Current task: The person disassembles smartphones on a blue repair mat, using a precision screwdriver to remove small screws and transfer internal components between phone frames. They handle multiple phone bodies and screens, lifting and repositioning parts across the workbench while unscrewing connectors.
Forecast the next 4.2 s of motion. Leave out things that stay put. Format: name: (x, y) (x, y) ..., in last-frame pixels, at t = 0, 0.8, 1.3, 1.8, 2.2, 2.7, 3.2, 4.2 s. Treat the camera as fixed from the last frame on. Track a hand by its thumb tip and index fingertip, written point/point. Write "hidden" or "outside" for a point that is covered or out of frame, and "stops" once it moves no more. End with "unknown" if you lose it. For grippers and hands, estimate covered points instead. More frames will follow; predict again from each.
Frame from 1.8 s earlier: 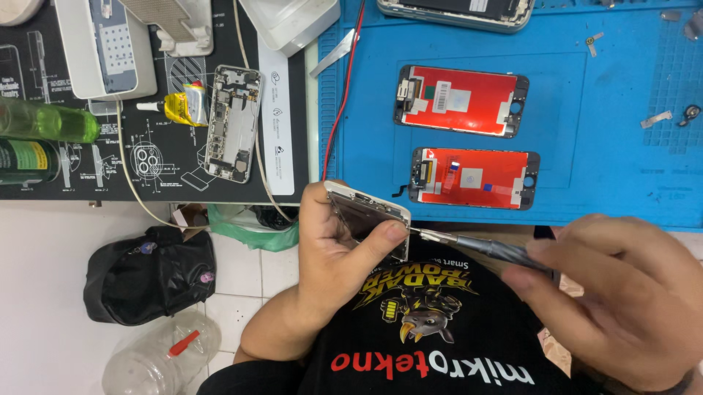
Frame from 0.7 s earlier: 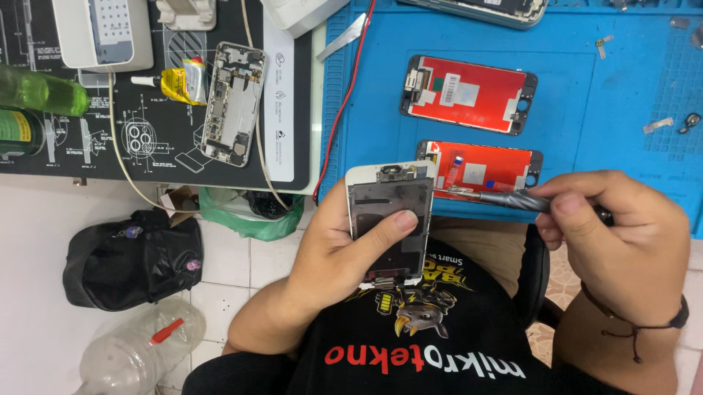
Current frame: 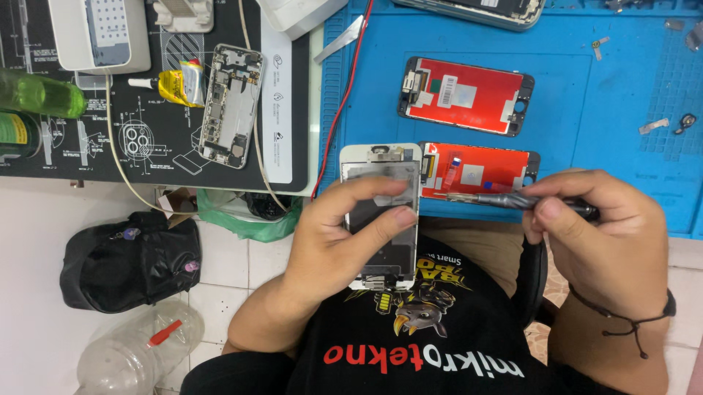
white phone screen assembly: (381, 216) (387, 212) (334, 168) (354, 53) (373, 71) (321, 101) (313, 166) (327, 192)
precision screwdriver: (516, 202) (502, 223) (586, 199) (631, 198) (641, 198) (638, 201) (473, 202) (468, 206)
left hand: (406, 218)/(401, 183) (420, 234)/(420, 212) (370, 163)/(360, 154) (355, 109)/(353, 107) (351, 123)/(355, 117) (346, 112)/(347, 78) (343, 191)/(292, 127) (361, 218)/(321, 165)
right hand: (543, 204)/(538, 198) (517, 219)/(515, 209) (615, 202)/(607, 200) (669, 214)/(658, 221) (680, 213)/(664, 220) (660, 214)/(656, 213) (484, 212)/(499, 185) (481, 211)/(496, 190)

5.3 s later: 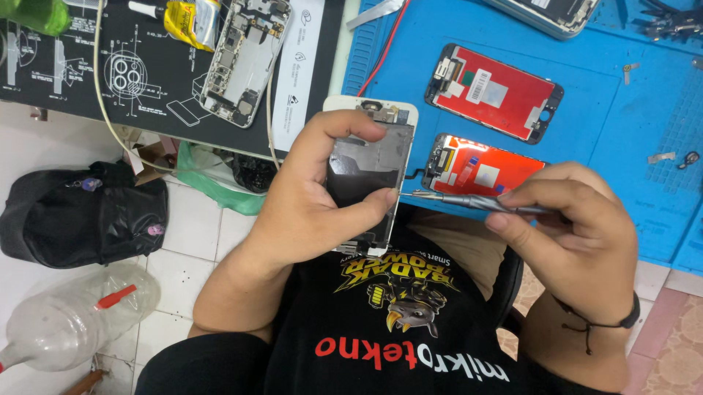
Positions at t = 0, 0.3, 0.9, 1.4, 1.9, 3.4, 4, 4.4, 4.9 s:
white phone screen assembly: (364, 173) (356, 169) (354, 158) (346, 149) (357, 157) (353, 135) (343, 140) stops
precision screwdriver: (485, 203) (480, 191) (475, 183) (485, 169) (474, 171) (476, 206) (457, 243) (463, 245) (467, 220)
left hand: (389, 197)/(374, 140) (383, 192)/(368, 136) (381, 180)/(359, 120) (377, 165)/(372, 144) (389, 159)/(383, 150) (376, 171)/(343, 88) (357, 193)/(319, 104) (368, 189)/(329, 113) (382, 180)/(351, 123)
right hand: (498, 217)/(513, 196) (502, 200)/(507, 176) (489, 190)/(491, 173) (493, 184)/(503, 164) (487, 184)/(496, 164) (489, 217)/(498, 196) (471, 257)/(487, 226) (469, 259)/(489, 227) (488, 224)/(486, 199)

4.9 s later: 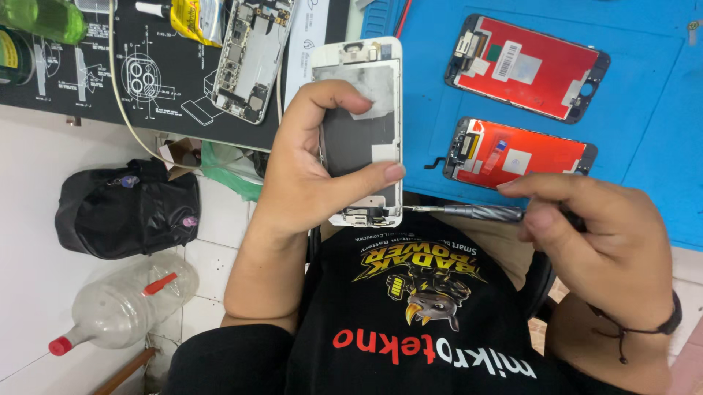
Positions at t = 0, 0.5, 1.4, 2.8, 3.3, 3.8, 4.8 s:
white phone screen assembly: (358, 134) (367, 135) (378, 151) (367, 82) (374, 105) (425, 188) (349, 116)
precision screwdriver: (494, 213) (497, 203) (494, 166) (574, 173) (441, 180) (487, 184) (498, 217)
left hand: (397, 176)/(361, 116) (404, 171)/(377, 118) (404, 164)/(402, 148) (383, 90)/outside (349, 111)/(307, 69) (403, 217)/(407, 197) (380, 184)/(356, 105)
right hand: (518, 217)/(515, 189) (512, 217)/(511, 190) (503, 178)/(511, 155) (599, 189)/(586, 173) (482, 196)/(459, 187) (542, 187)/(524, 183) (527, 231)/(542, 200)

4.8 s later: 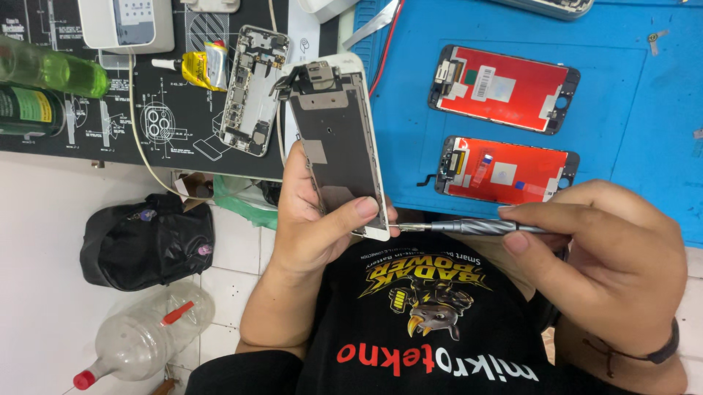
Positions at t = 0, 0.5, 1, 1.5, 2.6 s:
white phone screen assembly: (338, 146) (343, 146) (356, 143) (360, 146) (350, 143)
precision screwdriver: (483, 227) (488, 231) (491, 210) (489, 214) (472, 191)
left hand: (370, 204)/(344, 136) (378, 202)/(348, 140) (387, 193)/(361, 142) (390, 195)/(364, 139) (386, 202)/(380, 182)
right hand: (511, 239)/(521, 209) (508, 238)/(519, 219) (515, 219)/(520, 191) (508, 214)/(502, 198) (487, 198)/(490, 179)

